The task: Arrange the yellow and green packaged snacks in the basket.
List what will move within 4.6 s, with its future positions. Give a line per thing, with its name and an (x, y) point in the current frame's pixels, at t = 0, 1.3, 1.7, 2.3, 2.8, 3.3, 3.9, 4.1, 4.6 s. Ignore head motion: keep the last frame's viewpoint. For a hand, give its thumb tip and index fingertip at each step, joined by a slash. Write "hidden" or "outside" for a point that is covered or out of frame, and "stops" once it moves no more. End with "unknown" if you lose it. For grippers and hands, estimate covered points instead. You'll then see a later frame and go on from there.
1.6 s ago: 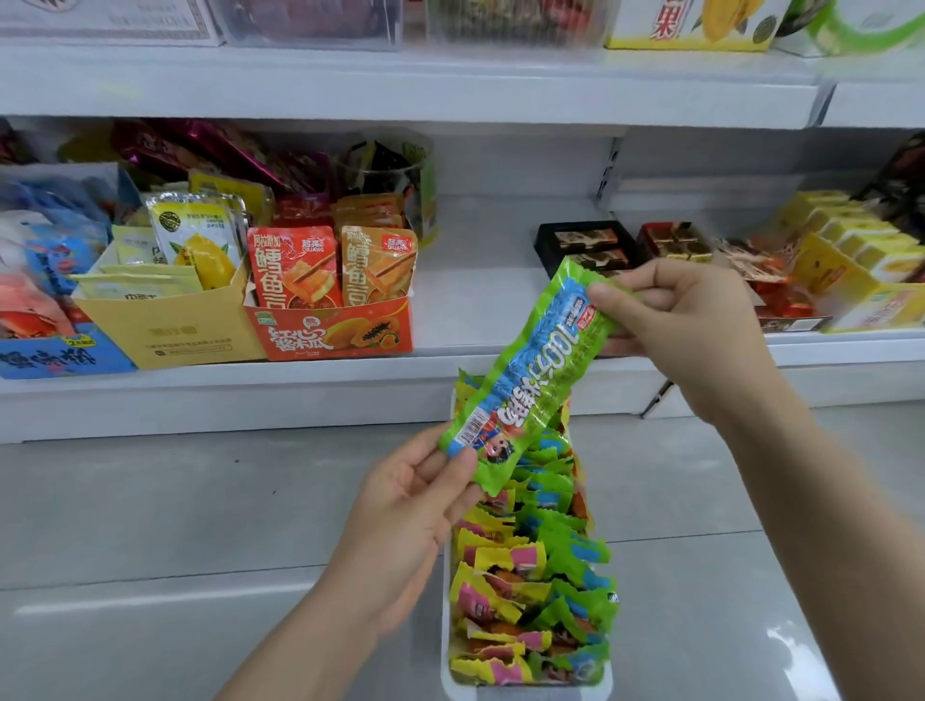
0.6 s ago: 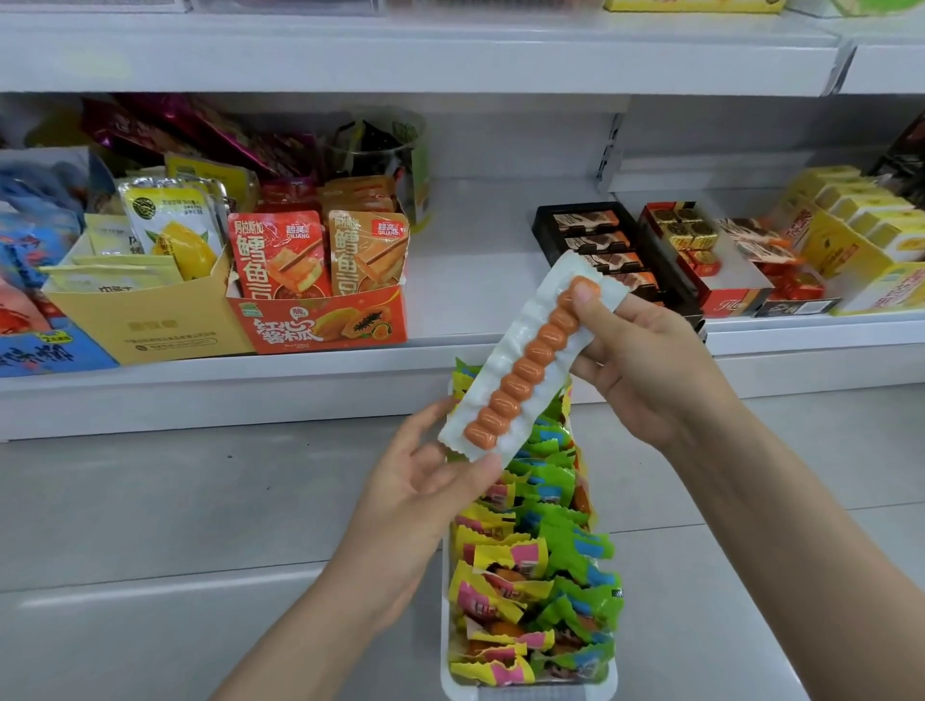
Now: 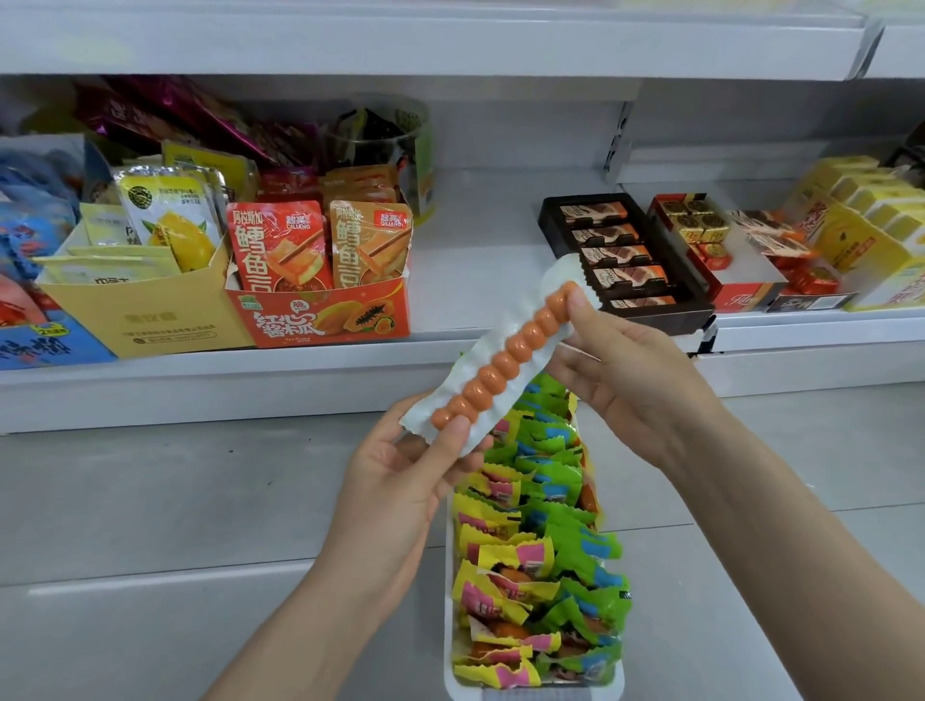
green sausage snack packet: (503, 363) (538, 305) (479, 363) (482, 367) (469, 381) (479, 373) (478, 372) (476, 375) (465, 369)
left hand: (464, 428)/(467, 394) (498, 428)/(499, 397) (496, 438)/(503, 405) (493, 444)/(498, 401) (492, 443)/(494, 393) (489, 431)/(469, 373) (473, 426)/(480, 402) (472, 430)/(477, 414) (472, 432)/(474, 385)
right hand: (569, 291)/(537, 315) (570, 266)/(557, 247) (480, 341)/(471, 320) (485, 356)/(487, 333) (478, 363)/(475, 359) (491, 344)/(487, 339) (498, 351)/(506, 351) (493, 353)/(503, 352) (485, 374)/(493, 370)

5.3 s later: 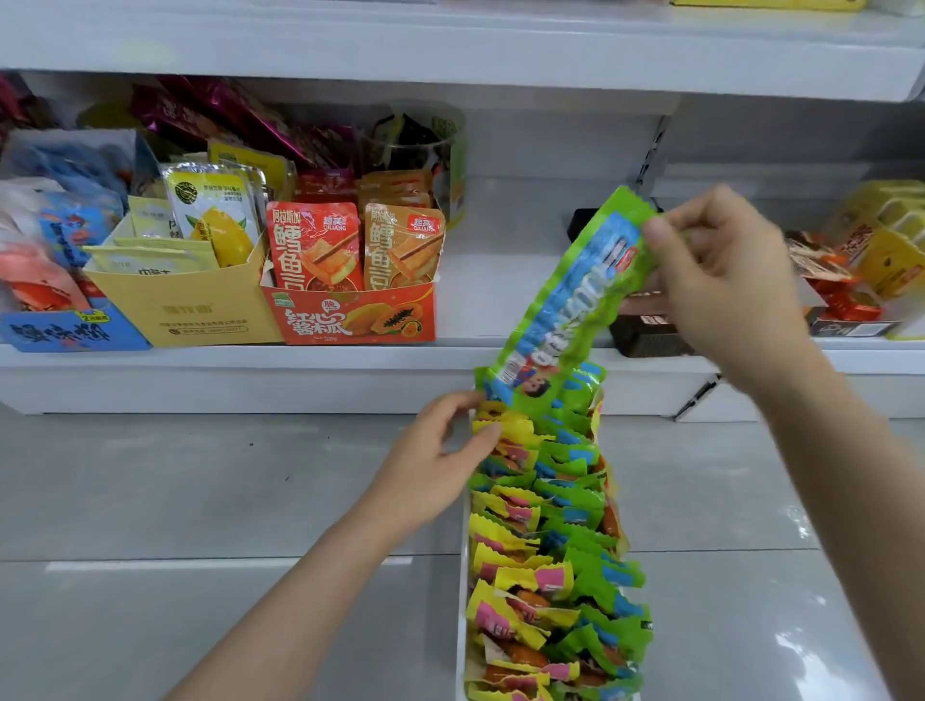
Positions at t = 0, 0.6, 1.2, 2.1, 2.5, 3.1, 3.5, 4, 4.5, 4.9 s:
green sausage snack packet: (572, 306) (545, 352) (622, 289) (583, 343) (580, 344) (530, 339) (512, 363) (495, 387) hidden hidden
left hand: (501, 425)/(493, 393) (481, 405)/(489, 382) (519, 407)/(512, 363) (519, 436)/(524, 401) (521, 435)/(525, 398) (517, 442)/(516, 413) (518, 443)/(516, 411) (518, 436)/(516, 407) (543, 414)/(527, 354) outside/(586, 514)
right hand: (646, 225)/(660, 237) (614, 273)/(585, 276) (677, 233)/(671, 211) (620, 286)/(586, 250) (629, 329)/(608, 299) (546, 294)/(553, 278) (506, 332)/(509, 305) (502, 380)/(500, 373) (573, 413)/(566, 368) outside/(592, 532)

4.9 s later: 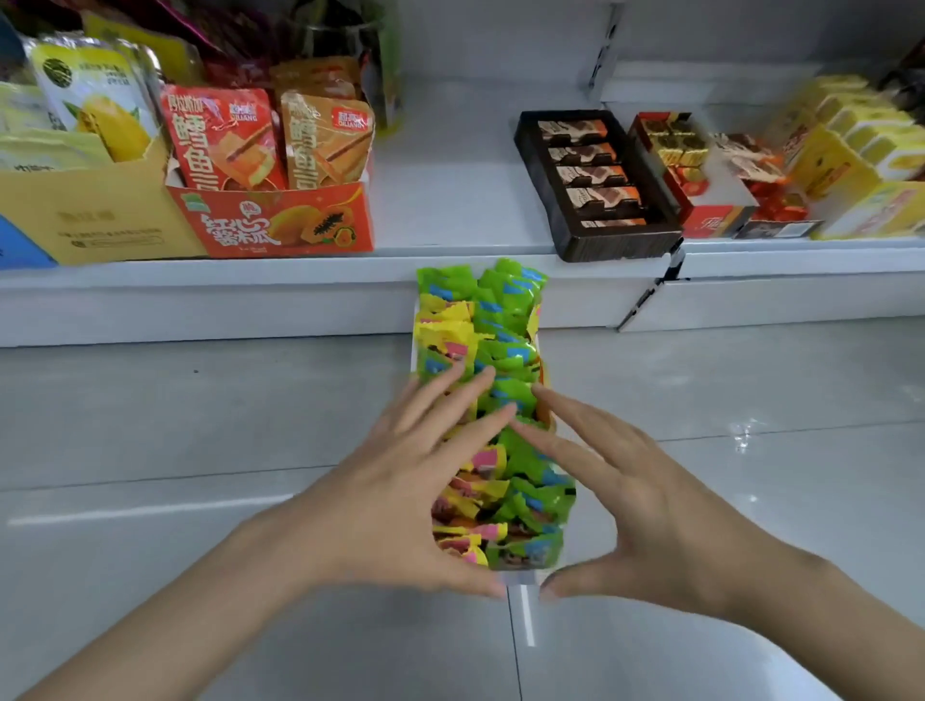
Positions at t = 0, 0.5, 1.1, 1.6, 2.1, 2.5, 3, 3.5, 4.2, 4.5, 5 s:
green sausage snack packet: (526, 551) (526, 551) (529, 536) (565, 372) (564, 359) (515, 329) (534, 339) (566, 342) (631, 377) (697, 451) (583, 509)
left hand: (509, 589)/(515, 402) (480, 539)/(508, 455) (492, 535)/(517, 431) (536, 441)/(539, 409) (521, 424)/(525, 399) (449, 382)/(456, 372) (516, 479)/(532, 379) (504, 457)/(501, 387) (514, 455)/(557, 435) (532, 544)/(557, 477) (487, 528)/(493, 515)
right hand: (539, 591)/(519, 416) (537, 544)/(540, 515) (548, 512)/(562, 517) (596, 275)/(601, 287) (621, 269)/(625, 285) (613, 267)/(595, 263) (586, 263)/(546, 272) (623, 266)/(597, 269) (691, 311)/(645, 335) (755, 437)/(725, 405) (615, 476)/(610, 450)

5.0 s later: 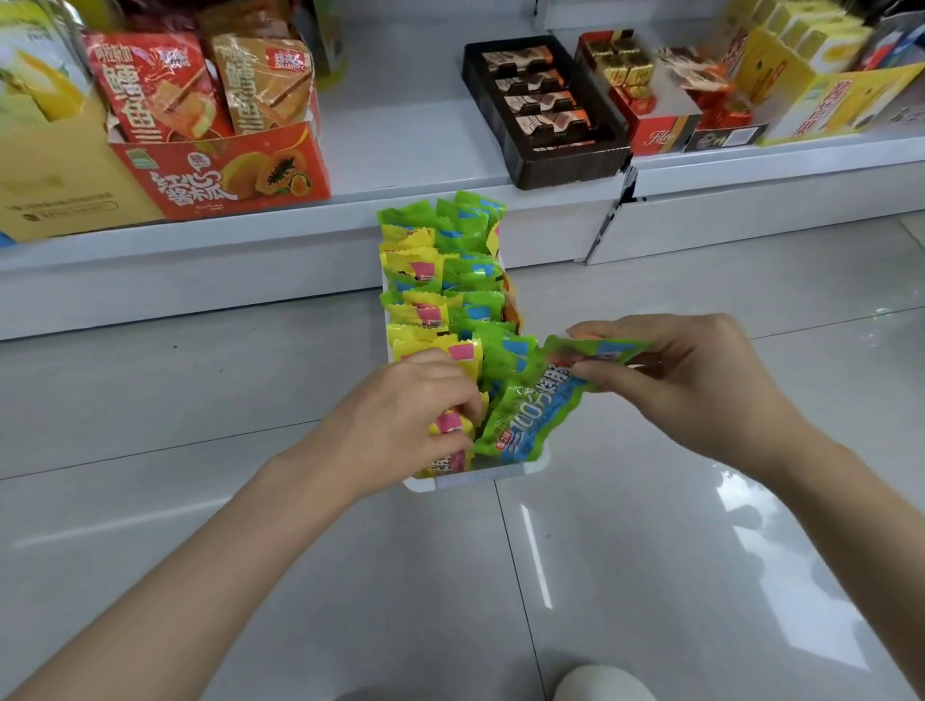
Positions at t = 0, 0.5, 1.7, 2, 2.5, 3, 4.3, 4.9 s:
green sausage snack packet: (546, 395) (524, 443) (511, 446) stops
green sausage snack packet: hidden hidden (569, 320) (565, 271) (517, 274) (482, 289) (526, 278) (511, 291)
left hand: (469, 438)/(472, 425) (480, 446)/(475, 416) (507, 424)/(493, 410) (537, 361)/(537, 322) (435, 306)/(461, 307) (429, 332)/(427, 316) (470, 359)/(437, 279) (455, 351)/(446, 291)
right hand: (574, 365)/(564, 337) (513, 453)/(514, 421) (614, 247)/(623, 265) (654, 164)/(634, 198) (625, 225)/(631, 244) (556, 262)/(584, 213) (594, 245)/(599, 211) (573, 268)/(571, 213)

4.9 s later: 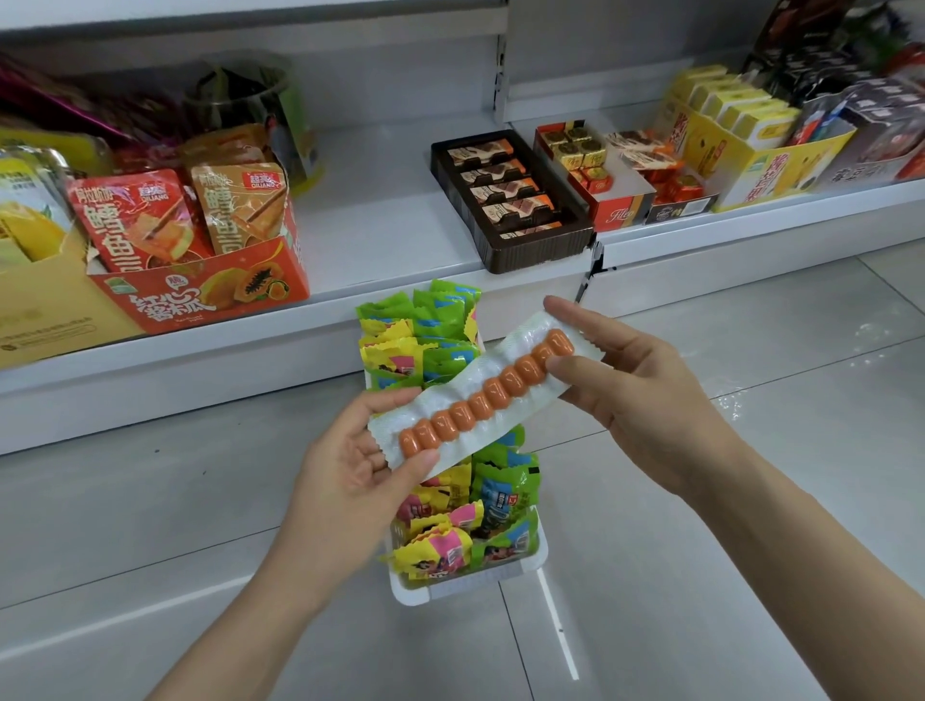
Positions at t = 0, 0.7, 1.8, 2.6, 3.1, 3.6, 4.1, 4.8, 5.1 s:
green sausage snack packet: (486, 396) (502, 378) (500, 511) stops
green sausage snack packet: hidden hidden hidden (504, 492) (540, 339) (495, 370) (484, 365) (513, 358) (500, 354)
left hand: (437, 455)/(423, 393) (436, 402)/(448, 407) (463, 516)/(467, 510) (501, 547)/(515, 533) (492, 443)/(497, 389) (463, 476)/(442, 436) (452, 436)/(428, 418) (484, 452)/(436, 368) (465, 421)/(456, 381)
right hand: (548, 359)/(540, 306) (590, 357)/(571, 340) (527, 505)/(520, 492) (507, 499)/(508, 470) (597, 245)/(602, 252) (554, 305)/(569, 290) (567, 308)/(566, 302) (575, 292)/(536, 301) (559, 290)/(528, 298)

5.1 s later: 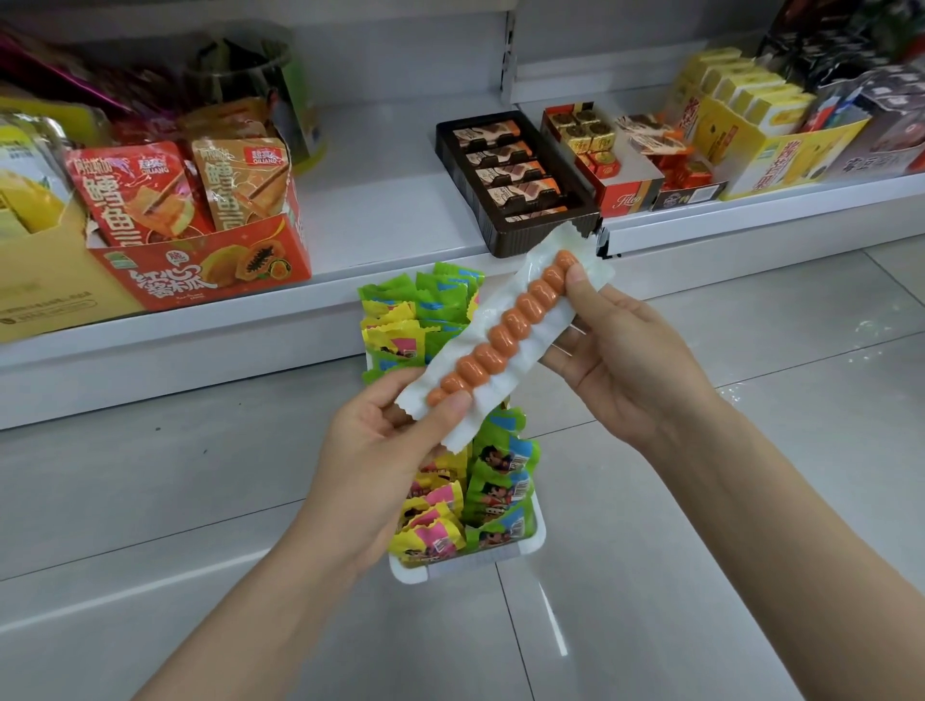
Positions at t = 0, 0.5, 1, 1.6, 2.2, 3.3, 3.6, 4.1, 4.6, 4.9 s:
green sausage snack packet: (503, 337) (526, 361) (598, 343) (498, 488) hidden hidden hidden hidden hidden hidden
green sausage snack packet: hidden hidden hidden (500, 451) (503, 462) (513, 347) (516, 339) (513, 337) (508, 329) (548, 360)
left hand: (468, 401)/(459, 363) (415, 423)/(482, 394) (516, 546)/(507, 504) (491, 536)/(498, 522) (489, 536)/(499, 517) (448, 406)/(447, 407) (449, 408)/(427, 396) (440, 395)/(421, 348) (428, 379)/(436, 371) (514, 458)/(499, 434)
right hand: (564, 273)/(532, 281) (589, 296)/(575, 312) (691, 308)/(684, 297) (511, 491)/(505, 475) (512, 467)/(521, 448) (602, 270)/(618, 291) (608, 271)/(627, 294) (597, 294)/(609, 304) (587, 295)/(566, 312) (595, 299)/(591, 261)

